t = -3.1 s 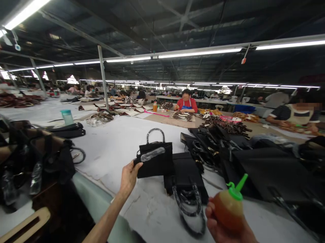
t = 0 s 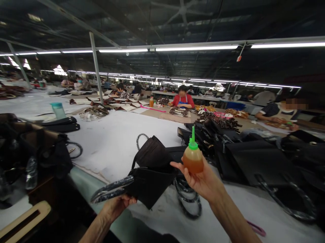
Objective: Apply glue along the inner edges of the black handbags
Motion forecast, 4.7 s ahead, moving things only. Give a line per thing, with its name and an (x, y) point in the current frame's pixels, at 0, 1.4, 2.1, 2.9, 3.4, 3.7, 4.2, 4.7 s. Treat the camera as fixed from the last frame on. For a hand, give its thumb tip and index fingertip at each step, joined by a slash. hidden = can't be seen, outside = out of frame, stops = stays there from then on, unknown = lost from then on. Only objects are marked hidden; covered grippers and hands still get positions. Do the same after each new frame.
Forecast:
black handbag with plastic-wrapped handles: (151, 175) (147, 179) (134, 190) (126, 185) (131, 183) (128, 184) (129, 183) (125, 185)
amber glue bottle with green nozzle: (193, 160) (184, 176) (182, 179) (175, 176) (174, 176) (173, 174) stops
left hand: (131, 201)/(129, 194) (153, 171)/(153, 173) (146, 174)/(148, 175) (105, 152)/(106, 142) (126, 160)/(125, 155) (103, 164)/(106, 162) (123, 144)/(122, 138) unknown
right hand: (193, 154)/(182, 157) (186, 161)/(168, 169) (185, 161)/(165, 170) (172, 164)/(159, 169) (173, 161)/(159, 168) (173, 160)/(159, 167) (172, 161)/(158, 167) (166, 165)/(156, 168)

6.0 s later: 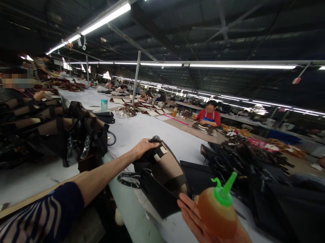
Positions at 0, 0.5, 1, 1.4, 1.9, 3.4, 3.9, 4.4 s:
black handbag with plastic-wrapped handles: (160, 179) (117, 239) outside outside outside outside outside outside
amber glue bottle with green nozzle: (217, 213) (227, 226) (235, 238) (219, 221) (214, 219) (212, 223) (210, 228) outside
left hand: (161, 145)/(160, 147) (160, 180)/(155, 178) (163, 206)/(154, 201) (162, 212)/(153, 204) (161, 213)/(151, 207) (161, 209)/(153, 203) (161, 207)/(152, 202) (159, 206)/(151, 202)

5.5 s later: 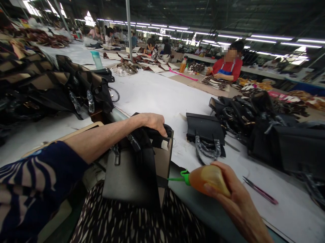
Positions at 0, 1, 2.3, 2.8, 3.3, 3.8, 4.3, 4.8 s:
black handbag with plastic-wrapped handles: (137, 169) (144, 161) (152, 130) (158, 120) (154, 130) (154, 127) (155, 132) (153, 140)
amber glue bottle with green nozzle: (208, 181) (205, 180) (209, 152) (210, 145) (203, 146) (202, 142) (197, 138) (194, 142)
left hand: (166, 138)/(159, 135) (168, 136)/(162, 135) (171, 116)/(163, 112) (174, 105)/(168, 103) (171, 112)/(166, 111) (175, 111)/(171, 108) (174, 115)/(169, 113) (169, 123)/(168, 120)
right hand: (207, 179)/(210, 166) (204, 179)/(208, 166) (213, 147)/(207, 145) (213, 142)/(211, 141) (205, 143)/(206, 140) (203, 139)/(206, 137) (195, 137)/(202, 132) (192, 140)/(198, 134)

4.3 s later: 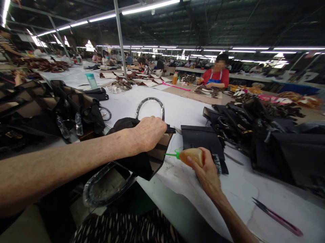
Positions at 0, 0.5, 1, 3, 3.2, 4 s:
black handbag with plastic-wrapped handles: (142, 157) (140, 168) (140, 175) (135, 189) (135, 190) (136, 186)
amber glue bottle with green nozzle: (191, 157) (189, 162) (188, 162) hidden (187, 185) (187, 202)
left hand: (162, 136)/(158, 132) (156, 145)/(156, 141) (153, 154)/(153, 149) (153, 167)/(148, 164) (152, 167)/(147, 164) (151, 165)/(147, 162)
right hand: (189, 156)/(197, 149) (186, 160)/(193, 152) (186, 162)/(192, 153) unknown

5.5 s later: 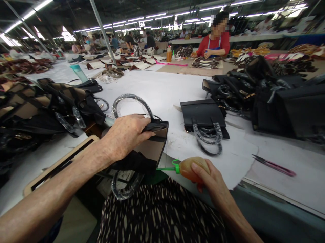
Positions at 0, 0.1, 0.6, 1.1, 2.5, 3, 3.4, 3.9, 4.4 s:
black handbag with plastic-wrapped handles: (142, 153) (142, 153) (142, 152) (141, 149) (129, 143) (117, 83) (155, 120) (151, 124) (147, 121)
amber glue bottle with green nozzle: (194, 169) (194, 169) (192, 169) (193, 180) hidden (280, 154) (222, 109) (171, 70) (176, 75)
left hand: (152, 132)/(146, 130) (152, 132)/(146, 130) (152, 131)/(146, 131) (153, 124)/(148, 123) (138, 116)/(135, 118) (156, 93)/(155, 95) (174, 147)/(170, 147) (174, 152)/(171, 151) (176, 118)/(170, 118)
right hand: (194, 163)/(195, 167) (195, 162)/(195, 167) (193, 162)/(194, 168) (192, 173)/(194, 173) unknown

